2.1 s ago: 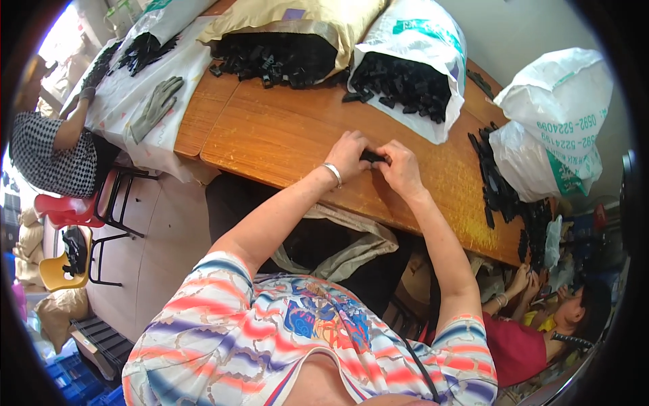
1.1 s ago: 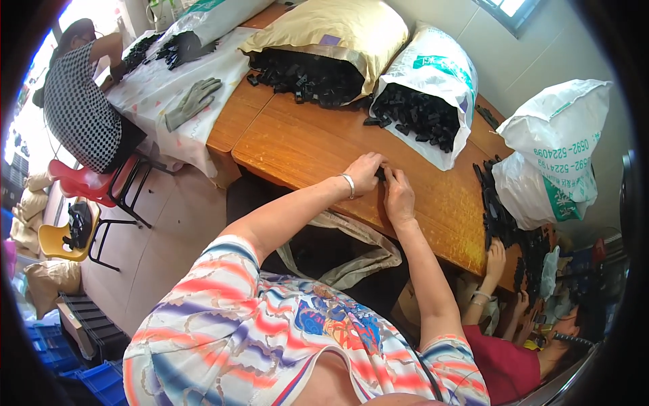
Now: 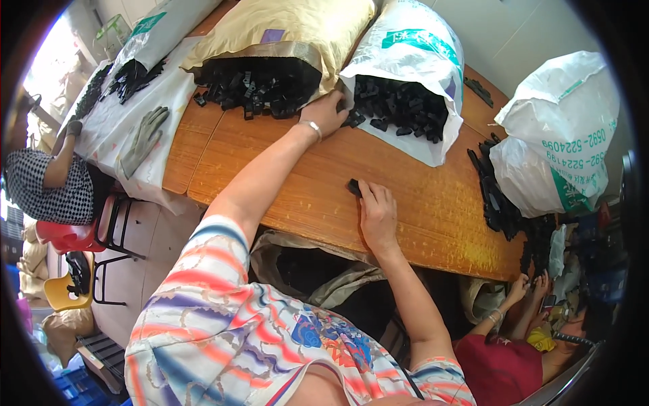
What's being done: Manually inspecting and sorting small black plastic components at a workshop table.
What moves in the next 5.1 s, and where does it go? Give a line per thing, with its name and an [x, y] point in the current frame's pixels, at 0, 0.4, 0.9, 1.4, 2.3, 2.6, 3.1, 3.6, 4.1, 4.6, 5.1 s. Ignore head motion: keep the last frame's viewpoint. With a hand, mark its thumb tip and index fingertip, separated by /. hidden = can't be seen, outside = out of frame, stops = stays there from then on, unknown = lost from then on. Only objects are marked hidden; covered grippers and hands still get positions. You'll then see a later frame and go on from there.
black plastic buckle: [355, 188] [339, 229] hidden hidden hidden hidden hidden hidden hidden hidden hidden
black plastic buckle frame: hidden [341, 157] [344, 151] [352, 166] [357, 182] [358, 185] [357, 184] [355, 183] [351, 187] hidden hidden
small black plastic insert: hidden hidden hidden hidden [382, 173] [381, 177] [384, 192] [371, 184] hidden hidden hidden
black plastic buckle frame: hidden hidden hidden hidden [319, 146] [319, 146] [319, 146] [319, 146] [319, 146] [321, 143] [338, 170]
small black plastic insert: hidden hidden hidden hidden [389, 180] [389, 180] [389, 180] [389, 180] [389, 180] [389, 180] [389, 165]
left hand: [346, 111]/[342, 99] [337, 143]/[342, 126] [339, 151]/[342, 144] [344, 161]/[345, 159] [351, 184]/[355, 173] [349, 190]/[352, 176] [348, 189]/[350, 177] [348, 189]/[349, 177] [348, 188]/[349, 177] [323, 150]/[318, 137] [331, 174]/[339, 154]
right hand: [364, 200]/[362, 181] [349, 238]/[348, 223] [352, 220]/[349, 215] [356, 116]/[348, 110] [385, 175]/[387, 165] [379, 179]/[384, 167] [382, 191]/[387, 183] [371, 190]/[373, 181] [364, 196]/[359, 184] [322, 280]/[320, 267] [392, 165]/[392, 157]

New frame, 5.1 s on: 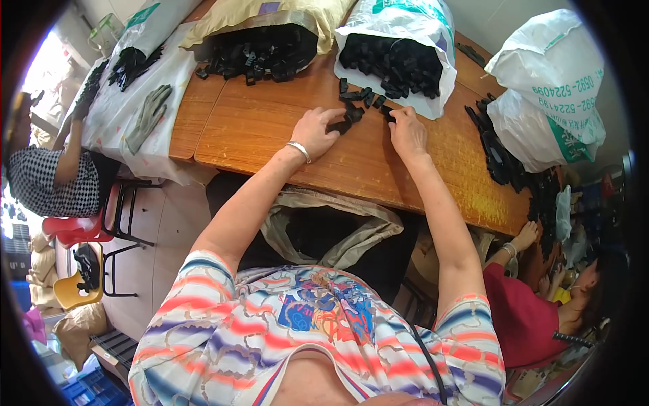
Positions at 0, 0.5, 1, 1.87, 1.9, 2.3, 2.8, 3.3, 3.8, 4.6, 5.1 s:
black plastic buckle frame: [340, 127] [340, 144] [341, 145] [337, 146] [337, 146] hidden hidden hidden hidden hidden hidden
small black plastic insert: [388, 116] [374, 146] [367, 141] hidden hidden hidden hidden hidden hidden hidden hidden
black plastic buckle frame: [354, 116] [354, 116] [354, 116] [354, 116] [354, 116] [347, 118] [348, 150] [348, 149] [343, 147] hidden hidden
small black plastic insert: hidden [389, 109] [389, 109] [389, 109] [389, 109] [389, 109] [383, 115] [369, 133] [351, 148] hidden hidden
black plastic buckle frame: hidden [351, 110] [351, 110] [351, 110] [351, 110] [351, 110] [351, 110] [351, 110] [351, 110] [353, 111] [341, 143]
left hand: [334, 131]/[340, 113] [333, 149]/[334, 133] [332, 149]/[331, 137] [332, 148]/[335, 139] [331, 147]/[335, 140] [342, 125]/[340, 113] [339, 154]/[341, 142] [338, 153]/[340, 141] [339, 155]/[341, 144] [360, 121]/[351, 110] [334, 146]/[339, 136]
right hand: [392, 121]/[391, 113] [382, 138]/[387, 132] [374, 145]/[372, 139] [348, 152]/[343, 139] [348, 153]/[344, 139] [344, 196]/[345, 185] [378, 117]/[385, 107] [370, 136]/[370, 128] [354, 154]/[352, 143] [359, 158]/[361, 157] [380, 117]/[379, 109]

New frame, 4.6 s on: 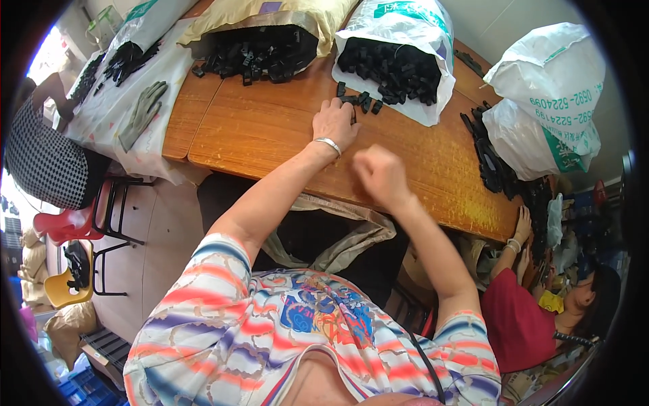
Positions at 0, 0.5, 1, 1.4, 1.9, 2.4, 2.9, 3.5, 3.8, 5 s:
black plastic buckle frame: [352, 116] [340, 148] [338, 148] [333, 146] [332, 144] hidden hidden hidden hidden hidden
small black plastic insert: [376, 107] [377, 118] [371, 146] [347, 144] hidden hidden hidden hidden hidden hidden
black plastic buckle frame: hidden hidden hidden hidden [348, 99] [350, 100] [353, 111] [359, 126] [358, 132] [349, 141]
small black plastic insert: hidden [367, 105] [367, 105] [367, 105] [367, 105] [367, 105] [368, 102] [383, 143] [382, 148] hidden
left hand: [358, 126]/[349, 114] [331, 150]/[336, 140] [330, 151]/[329, 138] [330, 151]/[329, 140] [328, 149]/[331, 139] [346, 106]/[343, 95] [349, 114]/[348, 111] [352, 126]/[362, 120] [352, 134]/[358, 120] [345, 145]/[345, 132]
right hand: [356, 163]/[358, 162] [377, 122]/[377, 114] [374, 142]/[378, 141] [348, 148]/[349, 140] [345, 153]/[346, 150] [324, 219]/[331, 208] [361, 104]/[369, 106] [377, 149]/[388, 141] [379, 153]/[385, 144] [356, 149]/[355, 142]

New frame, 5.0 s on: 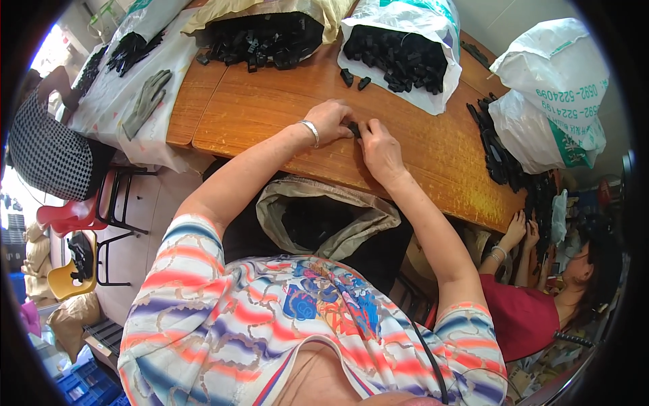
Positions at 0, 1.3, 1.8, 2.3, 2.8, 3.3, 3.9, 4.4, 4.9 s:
black plastic buckle frame: [347, 77] [347, 111] [338, 107] [338, 105] [345, 110] [333, 187] hidden hidden hidden
small black plastic insert: [364, 83] [361, 80] [351, 106] [352, 104] hidden hidden hidden hidden hidden
heap of black plastic buckle frames: hidden hidden hidden hidden [273, 50] [273, 50] [273, 50] [281, 60] [291, 86]
left hand: [350, 133]/[350, 121] [344, 106]/[342, 103] [338, 113]/[333, 104] [340, 115]/[332, 105] [342, 102]/[334, 100] [311, 105]/[309, 102] [245, 41]/[230, 29] [256, 35]/[245, 30] [275, 52]/[265, 43]
right hand: [362, 138]/[361, 131] [356, 84]/[366, 87] [349, 111]/[351, 102] [349, 110]/[352, 100] [351, 114]/[350, 105] [338, 196]/[340, 183] [294, 77]/[294, 60] [283, 28]/[296, 22] [289, 49]/[290, 42]

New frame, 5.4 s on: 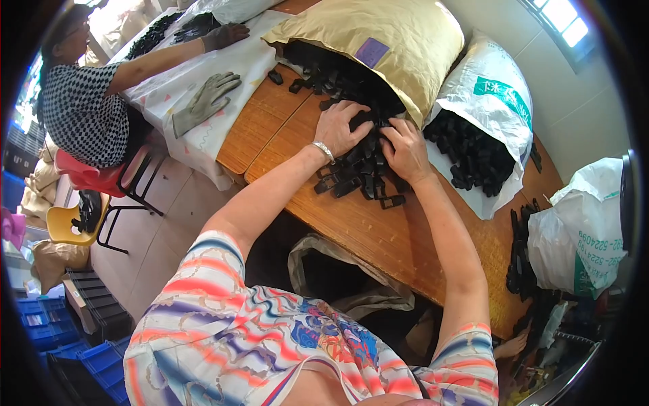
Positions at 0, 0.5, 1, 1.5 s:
heap of black plastic buckle frames: [363, 165] [367, 178] stops
heap of black plastic buckle frames: hidden [349, 84] [354, 89] [354, 113]
left hand: [370, 123]/[366, 108] [327, 76]/[326, 63] [327, 57]/[314, 51] [348, 78]/[337, 70]
right hand: [384, 139]/[385, 130] [381, 108]/[382, 94] [373, 72]/[385, 58] [361, 78]/[364, 74]

